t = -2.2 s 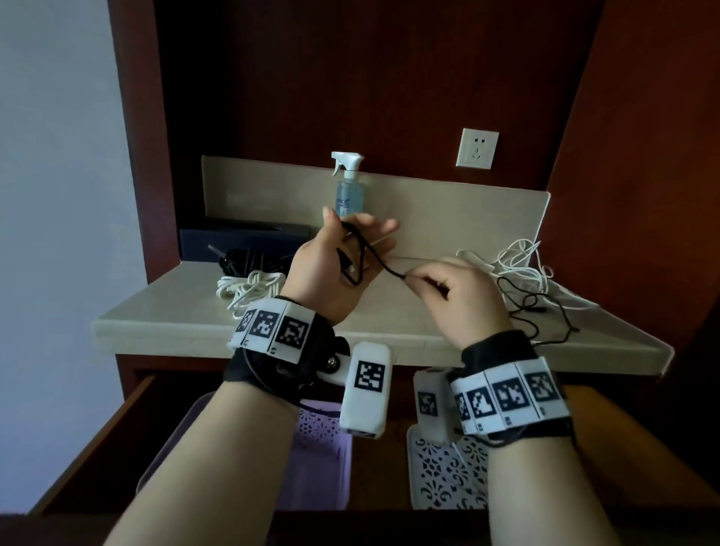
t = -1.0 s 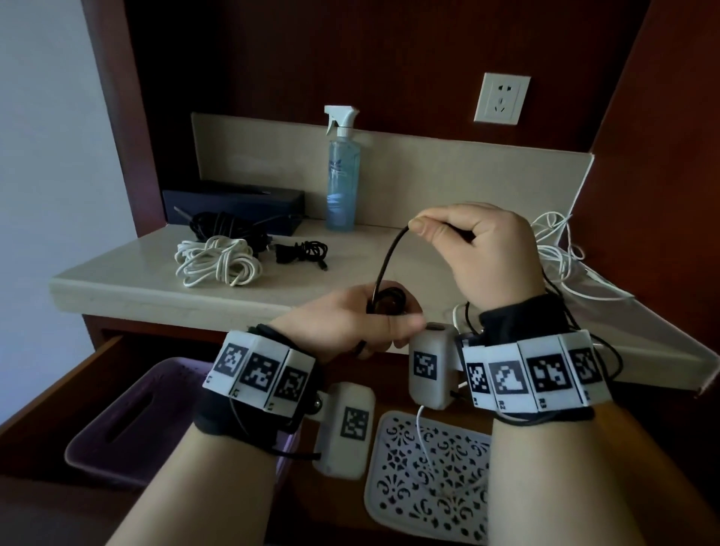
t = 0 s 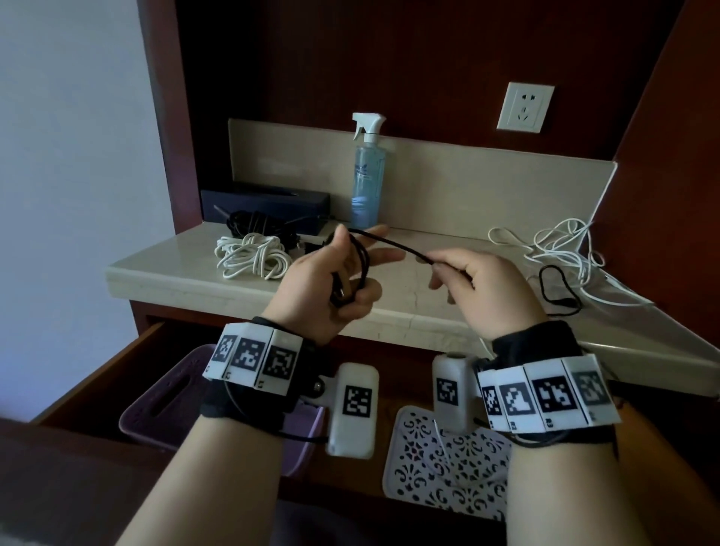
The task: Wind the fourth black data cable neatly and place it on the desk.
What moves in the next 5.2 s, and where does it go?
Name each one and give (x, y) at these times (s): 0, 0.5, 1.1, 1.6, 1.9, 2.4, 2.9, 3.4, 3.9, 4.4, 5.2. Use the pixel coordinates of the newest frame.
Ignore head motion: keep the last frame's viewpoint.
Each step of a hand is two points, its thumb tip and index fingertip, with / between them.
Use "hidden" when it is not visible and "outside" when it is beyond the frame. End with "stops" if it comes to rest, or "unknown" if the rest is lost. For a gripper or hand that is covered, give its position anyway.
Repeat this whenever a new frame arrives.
black USB data cable: (356, 266) (332, 266) (422, 299) (473, 318) (464, 314) (411, 283) (419, 269) (411, 274) (366, 281) (370, 276) (445, 281)
left hand: (342, 226)/(387, 233) (299, 217)/(332, 242) (415, 240)/(435, 292) (492, 345)/(493, 343) (490, 302)/(493, 338) (415, 246)/(443, 251) (426, 246)/(452, 246) (416, 243)/(441, 255) (310, 228)/(365, 253) (323, 208)/(361, 247) (472, 303)/(482, 306)
right hand: (435, 263)/(415, 252) (442, 296)/(424, 289) (490, 272)/(470, 274) (499, 259)/(485, 259) (488, 238)/(480, 241) (504, 263)/(477, 250) (496, 290)/(463, 283) (484, 292)/(451, 286) (476, 300)/(451, 281) (467, 284)/(438, 284) (444, 223)/(448, 221)

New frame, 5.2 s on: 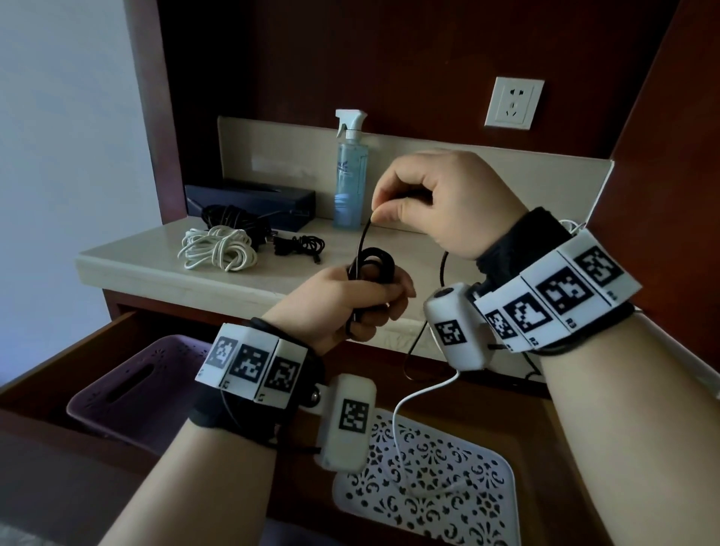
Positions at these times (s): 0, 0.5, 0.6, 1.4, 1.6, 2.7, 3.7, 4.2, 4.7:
black USB data cable: (369, 271) (330, 255) (328, 255) (280, 251) (246, 247) (221, 263) (161, 252) (151, 253) (108, 244)
left hand: (397, 296)/(409, 299) (324, 215)/(366, 230) (318, 214)/(358, 223) (239, 200)/(281, 224) (199, 195)/(245, 225) (243, 282)/(251, 286) (162, 224)/(186, 229) (154, 217)/(163, 231) (113, 180)/(111, 217)
right hand: (369, 211)/(371, 207) (408, 221)/(388, 202) (411, 225)/(385, 212) (418, 282)/(397, 278) (416, 278)/(405, 283) (234, 168)/(246, 176) (219, 278)/(216, 272) (205, 277)/(196, 267) (229, 290)/(209, 283)

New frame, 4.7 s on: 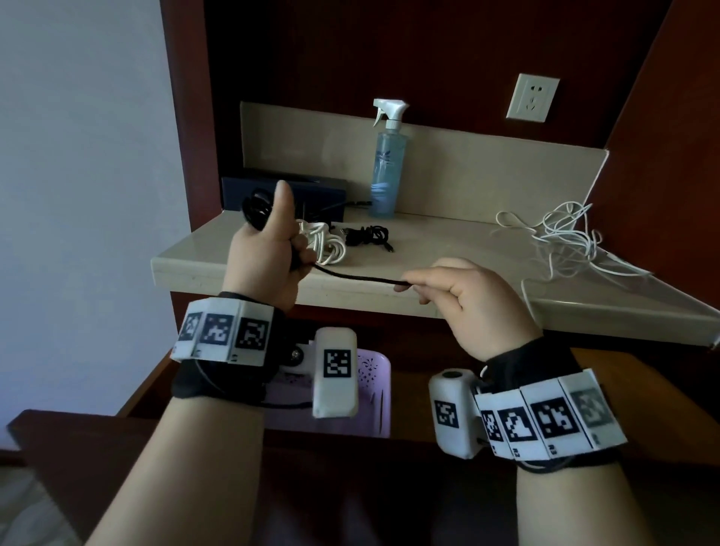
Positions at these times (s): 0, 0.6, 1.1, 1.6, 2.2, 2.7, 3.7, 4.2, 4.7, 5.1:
black USB data cable: (288, 245) (379, 271) (378, 258) (380, 262) (404, 271) (409, 277) (398, 277) (393, 284) (403, 294) (408, 181)
left hand: (285, 180)/(288, 218) (432, 270)/(401, 292) (401, 268)/(388, 284) (397, 298)/(378, 293) (411, 316)/(384, 312) (413, 286)/(400, 305) (387, 285)/(387, 296) (391, 290)/(378, 297) (393, 296)/(387, 301) (391, 194)/(400, 204)
right hand: (417, 281)/(389, 277) (392, 232)/(381, 233) (434, 257)/(426, 264) (448, 253)/(428, 257) (403, 266)/(397, 263) (416, 263)/(407, 263) (395, 291)/(386, 264) (390, 292)/(413, 286) (414, 245)/(422, 262) (408, 238)/(398, 253)

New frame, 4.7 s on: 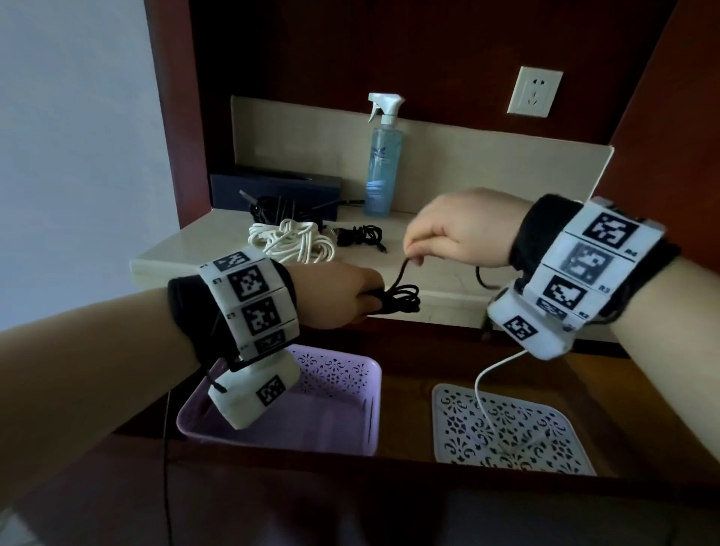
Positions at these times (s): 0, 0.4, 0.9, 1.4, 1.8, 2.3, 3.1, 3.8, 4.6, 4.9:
black USB data cable: (390, 299) (395, 179) (395, 262) (387, 174) (383, 209) (416, 263) (393, 231) (410, 184) (411, 259) (411, 255)
left hand: (380, 302)/(375, 306) (376, 193)/(385, 204) (379, 260)/(383, 263) (372, 192)/(385, 203) (370, 216)/(373, 217) (398, 270)/(414, 277) (383, 232)/(371, 228) (389, 193)/(370, 199) (392, 261)/(393, 249) (409, 261)/(408, 242)
right hand: (402, 248)/(411, 266) (397, 240)/(386, 256) (410, 201)/(400, 213) (389, 219)/(385, 231) (402, 229)/(402, 233) (406, 208)/(405, 211) (402, 252)/(399, 257) (400, 225)/(391, 235) (397, 218)/(413, 212) (401, 219)/(423, 223)

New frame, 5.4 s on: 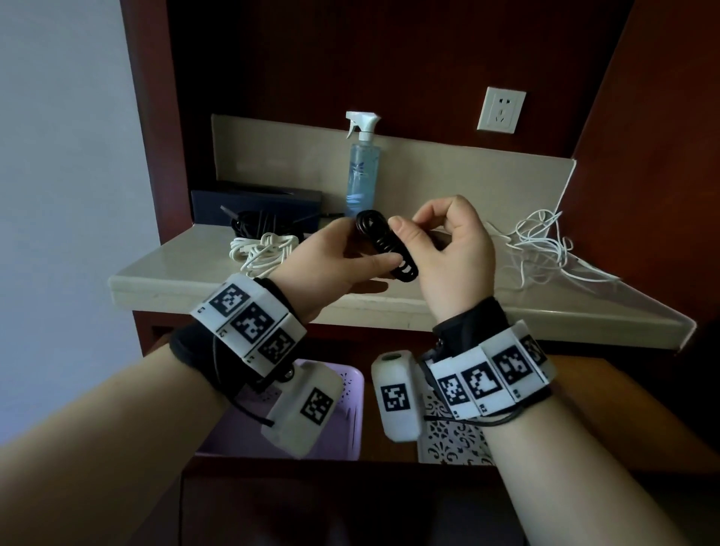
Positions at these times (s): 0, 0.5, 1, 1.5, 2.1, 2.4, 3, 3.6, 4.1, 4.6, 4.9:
black USB data cable: (386, 243) (392, 244) (388, 272) (395, 295) (386, 330) (374, 317) (375, 306) (371, 303) (372, 308) (367, 284) (362, 279)
left hand: (399, 258)/(391, 235) (375, 259)/(404, 241) (381, 279)/(402, 258) (384, 315)/(401, 289) (363, 321)/(400, 312) (357, 303)/(360, 280) (363, 300)/(370, 276) (361, 293)/(362, 285) (361, 294)/(361, 288) (344, 266)/(329, 271) (339, 262)/(340, 252)
right hand: (393, 216)/(418, 221) (410, 247)/(434, 237) (418, 267)/(416, 262) (419, 300)/(408, 282) (408, 299)/(404, 290) (384, 300)/(401, 280) (392, 293)/(399, 283) (405, 297)/(393, 251) (390, 291)/(390, 284) (376, 296)/(365, 271) (382, 278)/(365, 261)

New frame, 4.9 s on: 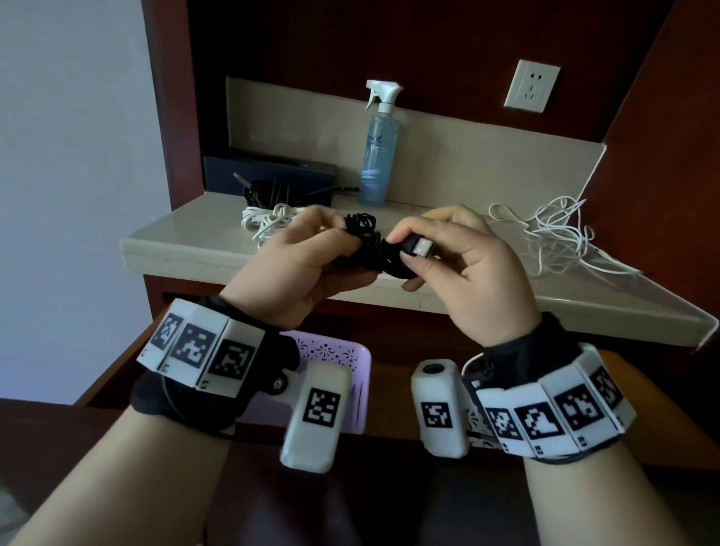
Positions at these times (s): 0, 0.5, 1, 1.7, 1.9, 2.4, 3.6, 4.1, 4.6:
black USB data cable: (380, 253) (391, 255) (366, 234) (372, 241) (368, 244) (381, 256) (386, 247) (379, 247) (368, 230)
left hand: (357, 234)/(358, 224) (389, 248)/(397, 234) (355, 223)/(362, 226) (374, 236)/(369, 222) (378, 232)/(371, 221) (379, 251)/(383, 236) (385, 241)/(370, 230) (389, 241)/(377, 221) (366, 224)/(371, 204)
right hand: (401, 253)/(386, 233) (396, 244)/(383, 224) (437, 207)/(429, 216) (398, 224)/(386, 212) (398, 231)/(390, 224) (404, 241)/(400, 250) (401, 221)/(407, 229) (389, 223)/(398, 229) (372, 202)/(386, 209)

